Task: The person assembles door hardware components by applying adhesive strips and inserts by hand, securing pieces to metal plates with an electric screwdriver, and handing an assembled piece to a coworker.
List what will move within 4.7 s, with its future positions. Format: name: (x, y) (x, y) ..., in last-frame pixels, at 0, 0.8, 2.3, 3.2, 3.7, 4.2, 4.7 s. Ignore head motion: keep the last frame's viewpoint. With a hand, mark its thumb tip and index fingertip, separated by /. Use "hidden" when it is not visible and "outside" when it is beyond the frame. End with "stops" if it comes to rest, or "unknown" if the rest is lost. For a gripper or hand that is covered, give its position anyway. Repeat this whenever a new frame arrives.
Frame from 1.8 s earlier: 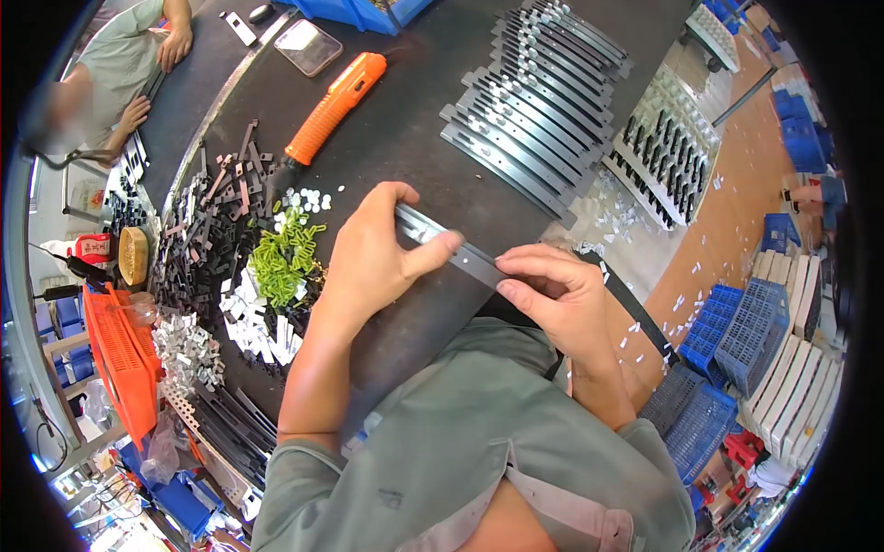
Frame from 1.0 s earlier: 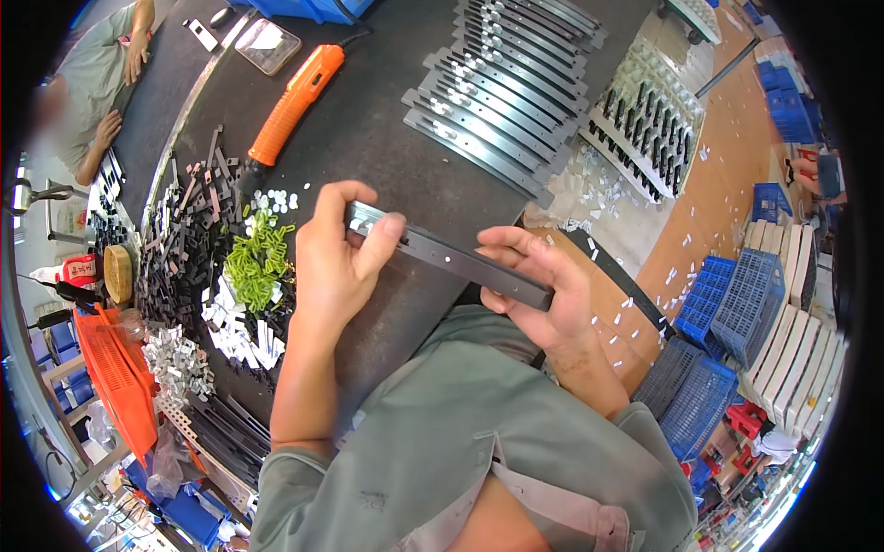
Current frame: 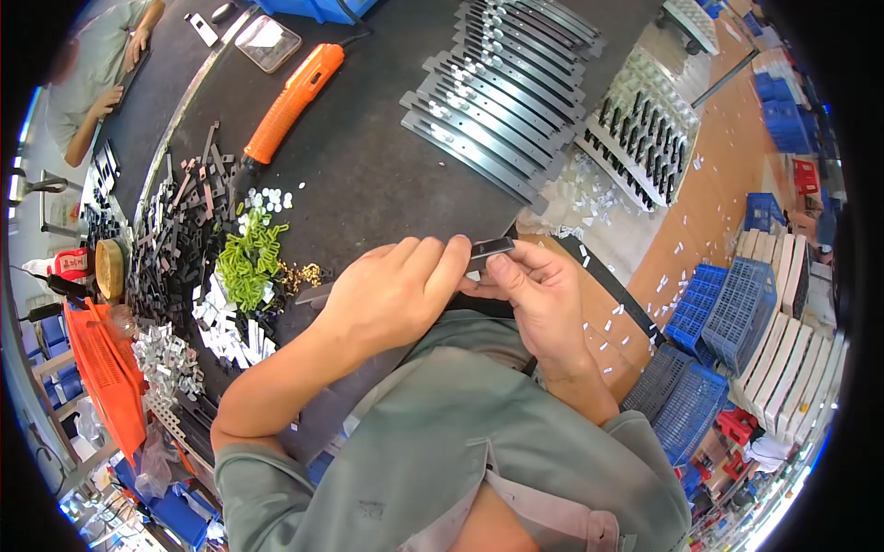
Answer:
long metal door lock assembly: (412, 269) (396, 279) (367, 313) (351, 271) (351, 273) (354, 272) (367, 256)
small black and silver latch insert: (483, 269) (498, 276) (501, 326) (512, 317) (519, 315) (526, 294) (535, 289)
left hand: (457, 286)/(460, 239) (452, 293)/(428, 266) (419, 326)/(430, 303) (393, 280)/(388, 228) (394, 283)/(389, 233) (394, 283)/(390, 233) (409, 265)/(406, 223)
right hand: (497, 257)/(475, 252) (502, 265)/(485, 262) (504, 334)/(506, 314) (504, 334)/(501, 294) (510, 333)/(511, 290) (522, 313)/(514, 281) (533, 306)/(521, 279)

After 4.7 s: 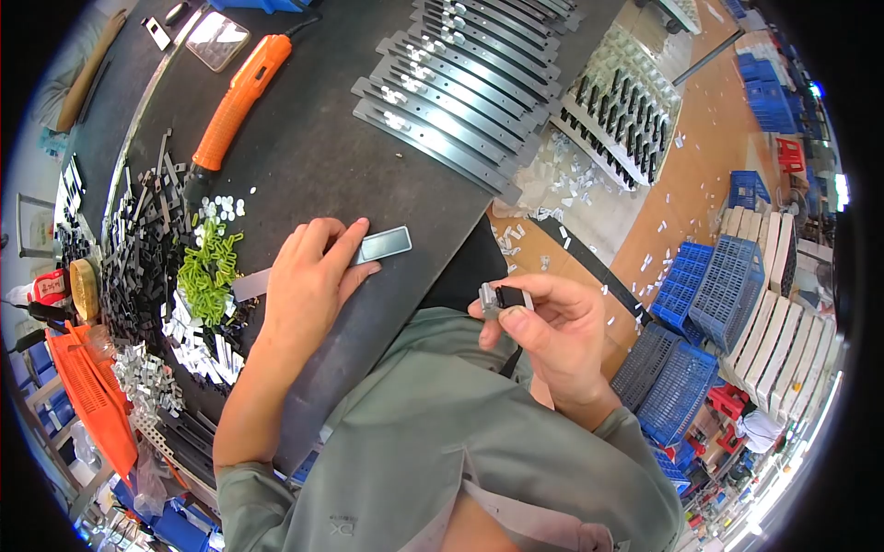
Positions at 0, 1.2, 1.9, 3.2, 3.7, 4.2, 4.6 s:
long metal door lock assembly: (322, 264) (315, 262) (310, 265) (340, 303) (346, 314) stops
small black and silver latch insert: (506, 298) (452, 317) (487, 295) (476, 269) (460, 287) stops
left hand: (369, 270)/(362, 224) (418, 334)/(426, 297) (269, 299)/(261, 273) (309, 325)/(327, 303) (312, 333)/(332, 315) (314, 332)/(334, 312) (318, 337)/(340, 313)
right hand: (503, 317)/(489, 286) (451, 331)/(446, 287) (474, 314)/(472, 274) (477, 289)/(466, 253) (464, 306)/(453, 274) (463, 307)/(451, 276) (466, 310)/(452, 284)

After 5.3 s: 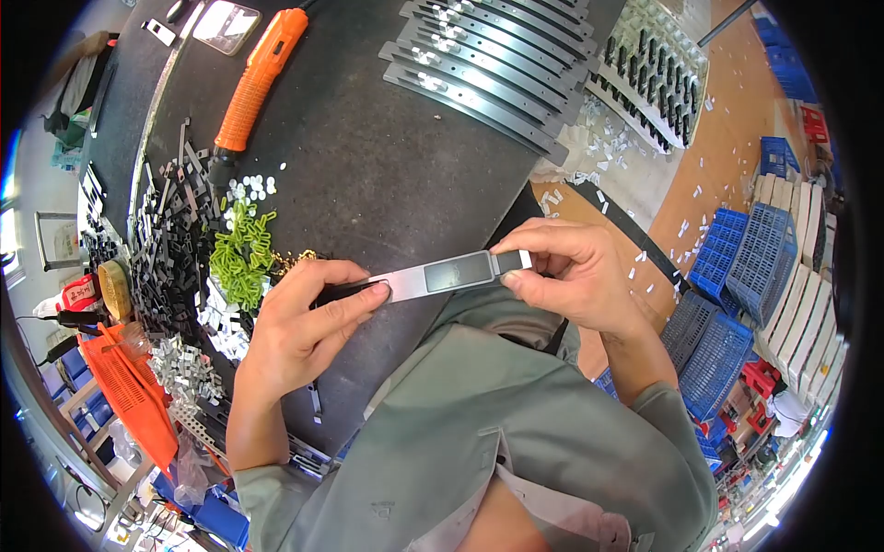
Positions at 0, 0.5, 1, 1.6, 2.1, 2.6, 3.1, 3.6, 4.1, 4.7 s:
orange electric screwdriver: (256, 81) (256, 81) (256, 81) (256, 81) (256, 81) (256, 81) (256, 81) (256, 81) (253, 71) (74, 174)
long metal door lock assembly: (396, 286) (407, 276) (450, 259) (459, 259) (488, 253) (535, 255) (547, 249) (493, 241) (394, 183) (440, 196)
small black and silver latch insert: (510, 261) (510, 252) (560, 221) (532, 290) (568, 248) hidden hidden hidden hidden hidden
left hand: (361, 315)/(387, 286) (365, 311)/(400, 279) (398, 312)/(442, 270) (466, 287)/(458, 265) (454, 309)/(470, 267) (476, 339)/(501, 293) (483, 351)/(477, 322) (474, 327)/(449, 309) (255, 97)/(234, 79) (62, 241)/(139, 54)
right hand: (510, 280)/(496, 257) (502, 278)/(489, 250) (542, 246)/(530, 229) (577, 314)/(546, 265) (539, 271)/(535, 201) (594, 264)/(590, 188) (605, 232)/(590, 171) (514, 214)/(511, 172) (432, 210)/(438, 198) (457, 127)/(447, 120)

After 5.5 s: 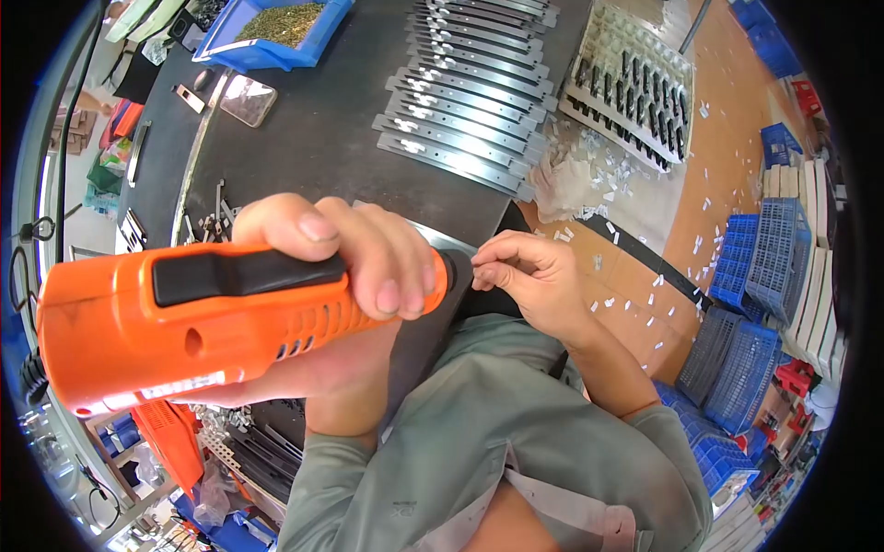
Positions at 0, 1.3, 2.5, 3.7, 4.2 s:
orange electric screwdriver: (249, 310) (397, 297) (313, 206) hidden hidden
long metal door lock assembly: (441, 241) (421, 240) (530, 267) (752, 179) hidden
left hand: (174, 411)/(312, 215) (346, 420)/(489, 241) (357, 214)/(312, 200) (793, 225)/(794, 192) unknown
right hand: (483, 268)/(475, 263) (477, 276)/(485, 252) (551, 343)/(532, 313) (804, 206)/(792, 188) unknown

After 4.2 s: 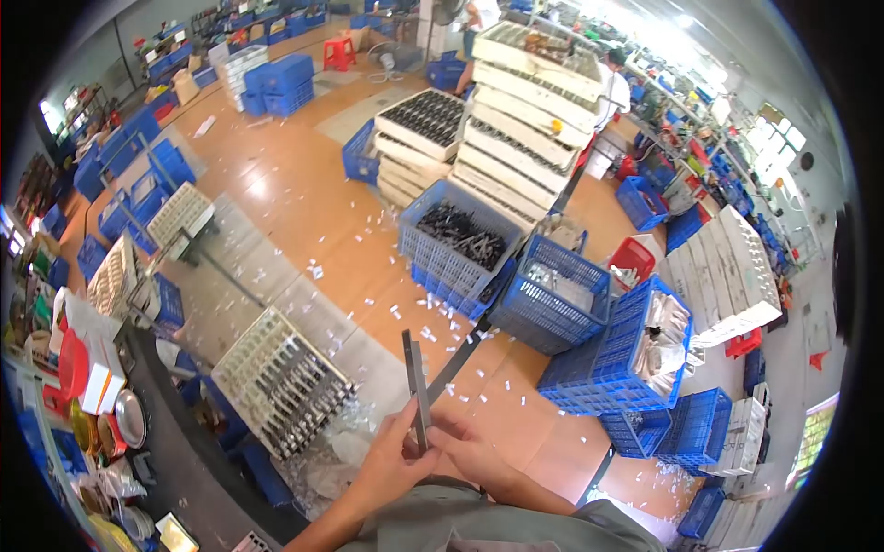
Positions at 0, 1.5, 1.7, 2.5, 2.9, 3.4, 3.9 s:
long metal door lock assembly: (417, 395) (268, 112) (264, 101) (280, 55) (301, 41) (339, 26) (385, 26)
left hand: (435, 451)/(418, 423) (275, 128)/(272, 129) (268, 106)/(270, 108) (275, 64)/(280, 59) (294, 47)/(296, 47) (326, 30)/(328, 31) (382, 25)/(381, 27)
right hand: (429, 428)/(417, 418) (271, 120)/(267, 124) (264, 110)/(260, 115) (275, 57)/(273, 60) (296, 42)/(295, 44) (332, 27)/(332, 29) (372, 33)/(373, 36)

